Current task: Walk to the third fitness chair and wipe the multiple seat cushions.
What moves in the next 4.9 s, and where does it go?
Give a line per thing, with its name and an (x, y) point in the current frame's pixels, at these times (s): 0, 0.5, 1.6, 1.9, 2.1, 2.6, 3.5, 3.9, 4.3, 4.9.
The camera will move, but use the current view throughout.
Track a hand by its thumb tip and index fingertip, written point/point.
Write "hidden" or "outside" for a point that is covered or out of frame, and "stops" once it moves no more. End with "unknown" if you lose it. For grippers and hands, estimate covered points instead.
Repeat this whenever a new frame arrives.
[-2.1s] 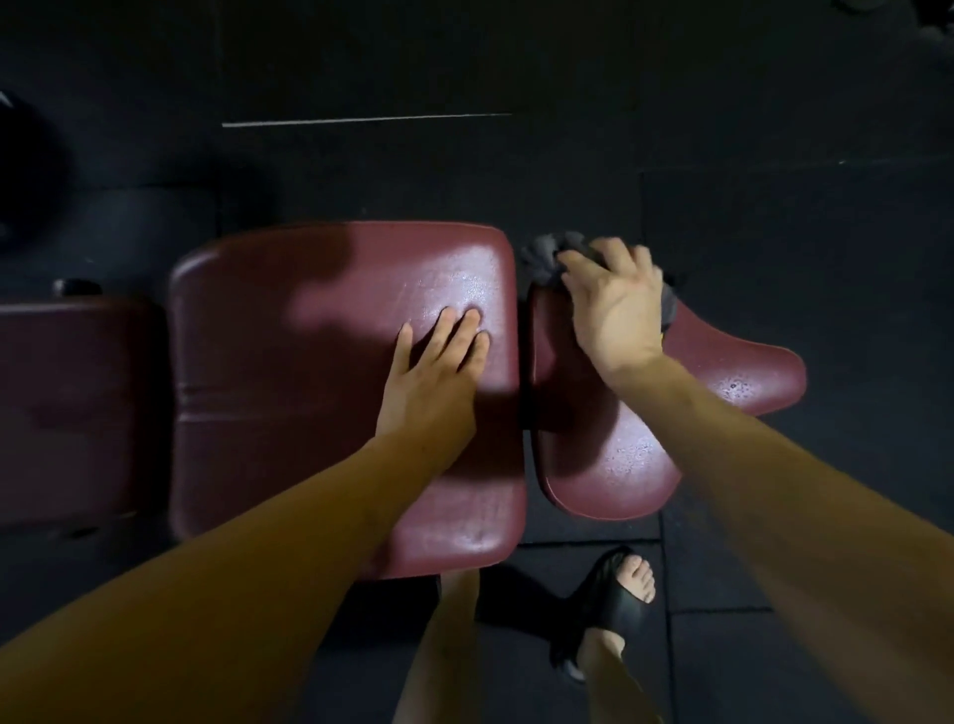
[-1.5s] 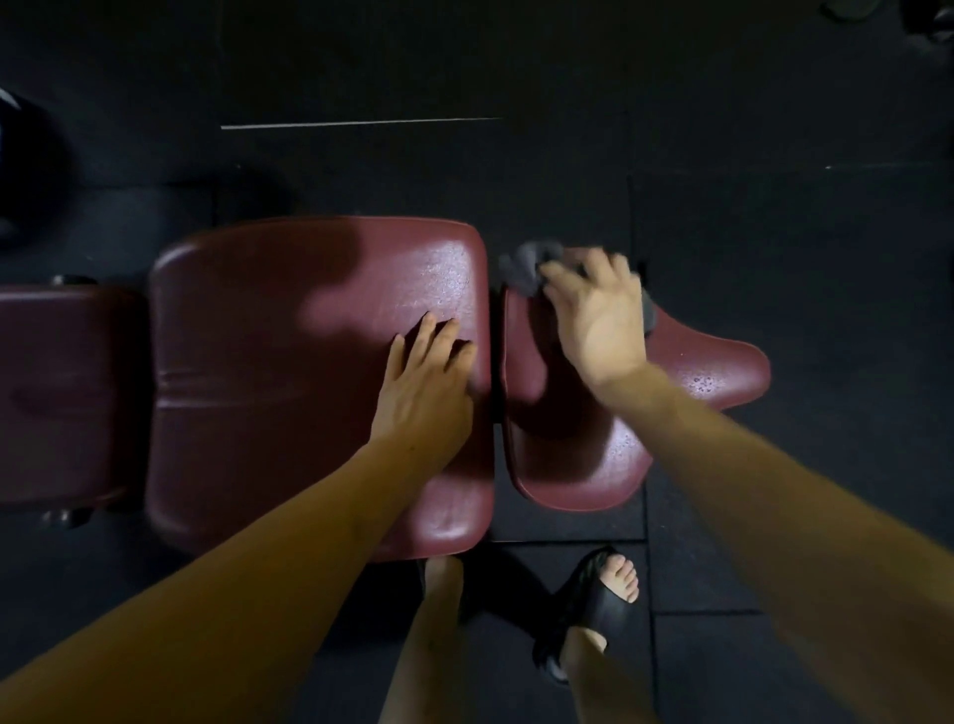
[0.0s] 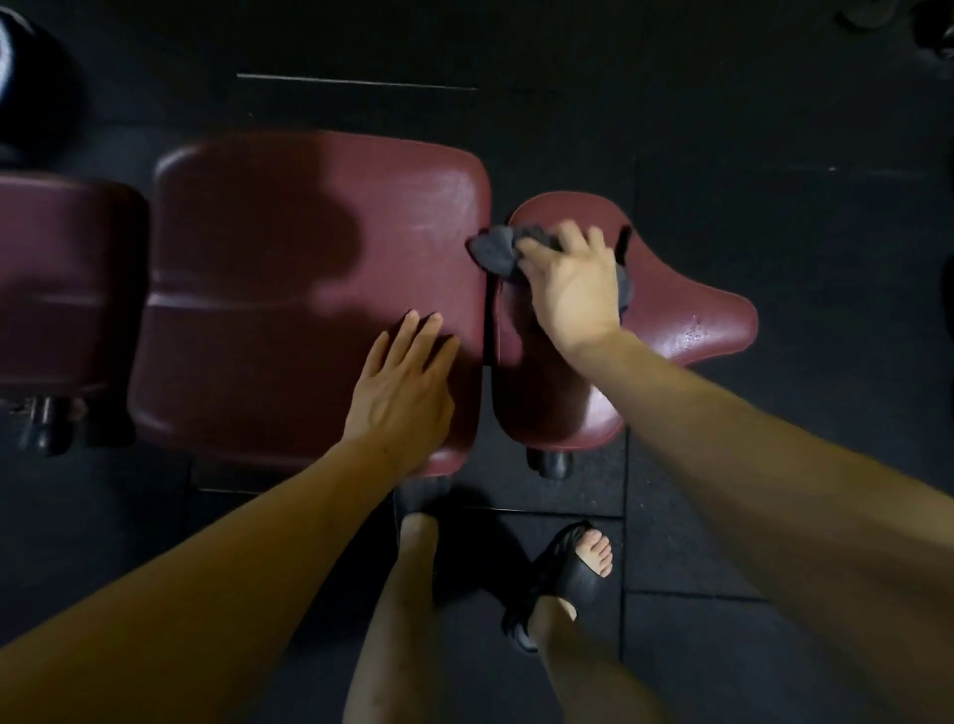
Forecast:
dark gray towel: (525, 249) (543, 357) (631, 281) (726, 283) (667, 236) (707, 268) (633, 343) (537, 422) (601, 354) (621, 358)
left hand: (439, 389)/(447, 338) (449, 422)/(452, 365) (542, 350)/(564, 298) (541, 354)/(563, 300) (536, 359)/(564, 300) (536, 361)/(564, 300) (513, 365)/(539, 314) (472, 399)/(488, 354) (459, 408)/(480, 361) (458, 421)/(477, 374)
right hand: (539, 258)/(531, 248) (556, 368)/(540, 352) (626, 301)/(630, 291) (727, 305)/(726, 307) (651, 256)/(652, 251) (692, 265)/(695, 265) (644, 367)/(645, 340) (556, 465)/(539, 422) (609, 382)/(613, 358) (618, 391)/(625, 373)

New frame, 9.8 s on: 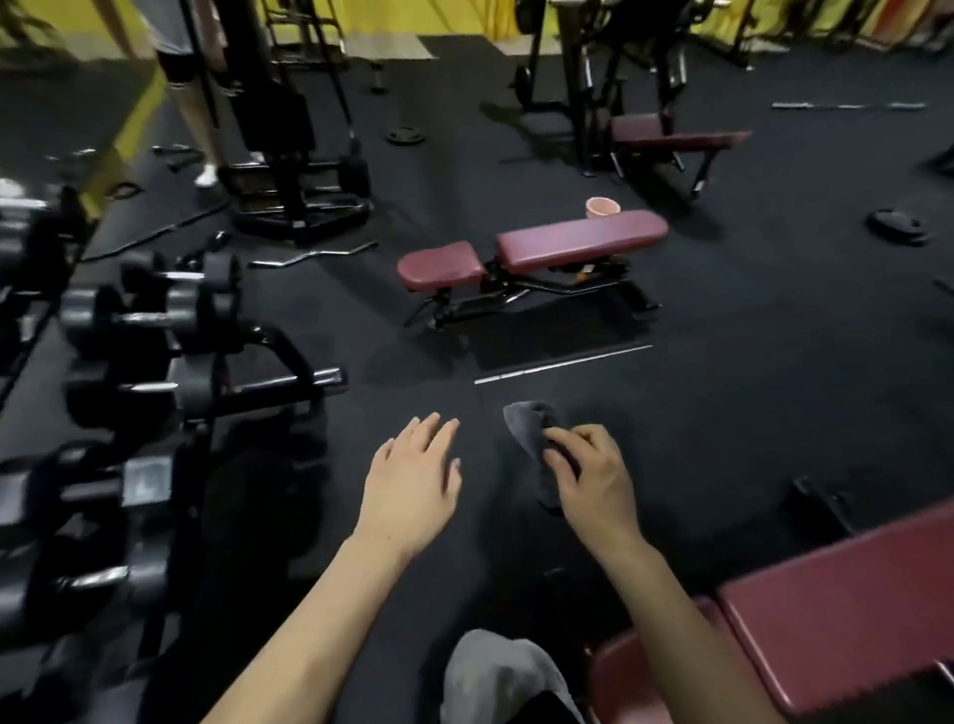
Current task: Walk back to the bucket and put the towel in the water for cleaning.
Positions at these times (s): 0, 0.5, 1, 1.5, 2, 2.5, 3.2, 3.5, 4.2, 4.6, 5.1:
dark gray towel: (537, 437) (555, 275) (648, 194) (784, 178) (833, 151) (827, 108) (747, 81) (716, 82) (657, 94) (630, 141) (607, 175)
left hand: (452, 458)/(449, 418) (500, 281)/(502, 260) (599, 194)/(603, 180) (732, 175)/(740, 170) (785, 146)/(786, 140) (799, 111)/(796, 110) (744, 87)/(734, 88) (716, 86)/(706, 88) (658, 95)/(657, 97) (629, 140)/(630, 141) (614, 181)/(608, 180)
right hand: (553, 453)/(550, 433) (562, 286)/(562, 275) (652, 200)/(652, 193) (786, 181)/(789, 179) (836, 154)/(836, 152) (830, 111)/(829, 107) (752, 83)/(748, 80) (720, 83)/(716, 81) (662, 94)/(654, 89) (629, 140)/(630, 138) (605, 171)/(606, 172)

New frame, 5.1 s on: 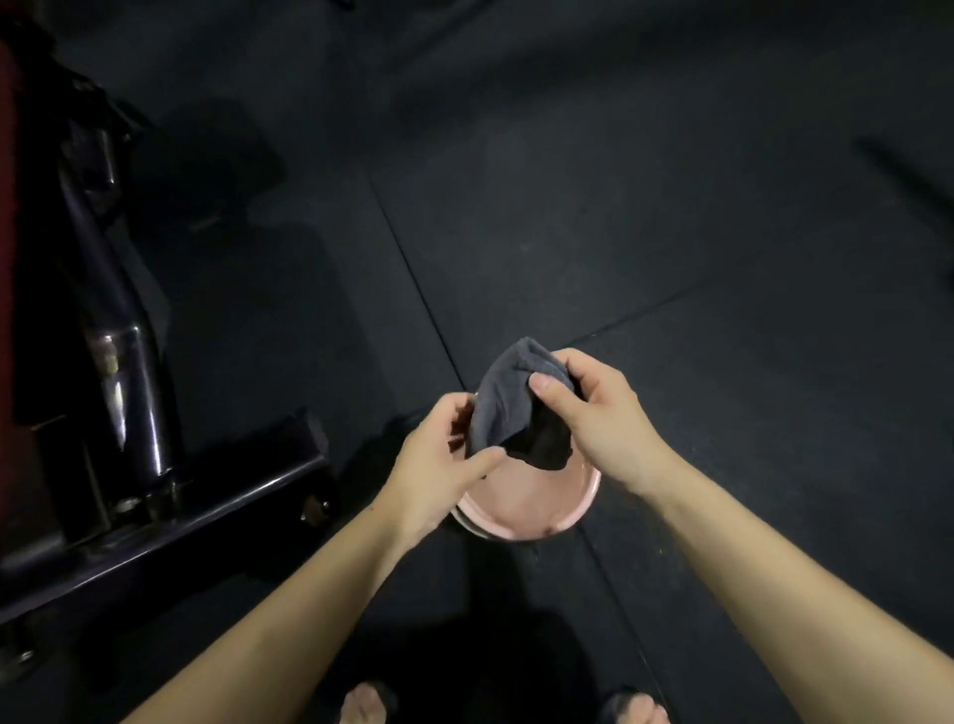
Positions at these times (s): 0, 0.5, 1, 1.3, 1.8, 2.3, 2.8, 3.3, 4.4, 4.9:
dark gray towel: (522, 400) (502, 311) (511, 380) (503, 380) (499, 385) (508, 398) stops
left hand: (505, 452)/(494, 409) (458, 314)/(459, 316) (475, 403)/(471, 408) (465, 391)/(469, 384) (460, 391)/(459, 385) (480, 415)/(473, 401) (484, 384)/(495, 396) (490, 386)/(493, 389) (478, 411)/(482, 390) (469, 412)/(473, 386)
right hand: (534, 377)/(528, 380) (548, 283)/(546, 283) (547, 374)/(548, 372) (539, 369)/(559, 374) (532, 369)/(539, 356) (538, 397)/(536, 386) (522, 374)/(514, 371) (525, 375)/(523, 373) (614, 439)/(608, 432) (533, 451)/(556, 439)

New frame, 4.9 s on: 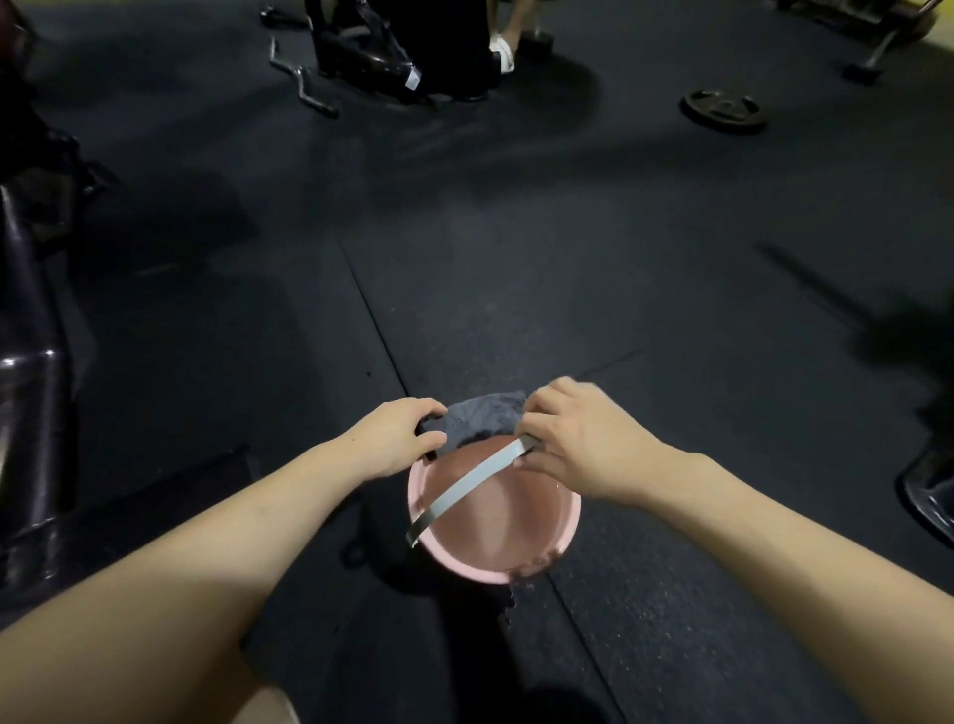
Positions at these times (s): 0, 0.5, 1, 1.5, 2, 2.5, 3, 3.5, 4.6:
dark gray towel: (480, 417) (470, 403) (477, 386) hidden hidden hidden hidden hidden hidden
left hand: (440, 431)/(444, 409) (400, 454)/(401, 430) (283, 434)/(290, 399) unknown
right hand: (515, 457)/(537, 449) (530, 470)/(526, 463) (523, 493)/(532, 478) unknown

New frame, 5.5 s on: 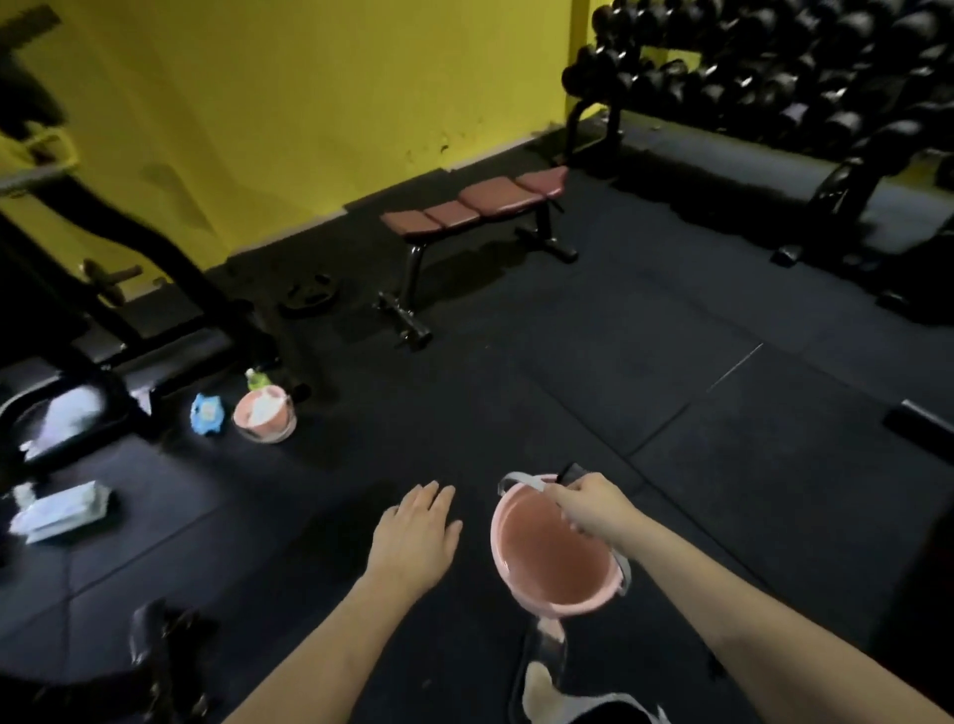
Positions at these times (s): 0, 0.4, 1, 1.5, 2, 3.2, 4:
dark gray towel: (572, 473) (612, 320) (656, 176) (668, 117) (660, 72) (582, 35) (510, 41)
pink bucket with gray handle: (558, 546) (594, 363) (631, 202) (650, 138) (647, 88) (582, 47) (517, 49)
left hand: (458, 517)/(446, 478) (520, 342)/(513, 326) (580, 189)/(577, 185) (604, 132)/(598, 130) (614, 94)/(609, 93) (559, 56)/(551, 59) (505, 56)/(496, 61)
right hand: (541, 486)/(559, 517) (589, 318)/(600, 347) (644, 179)/(643, 196) (659, 115)/(659, 132) (656, 67)/(653, 85) (578, 39)/(580, 44) (506, 43)/(515, 51)

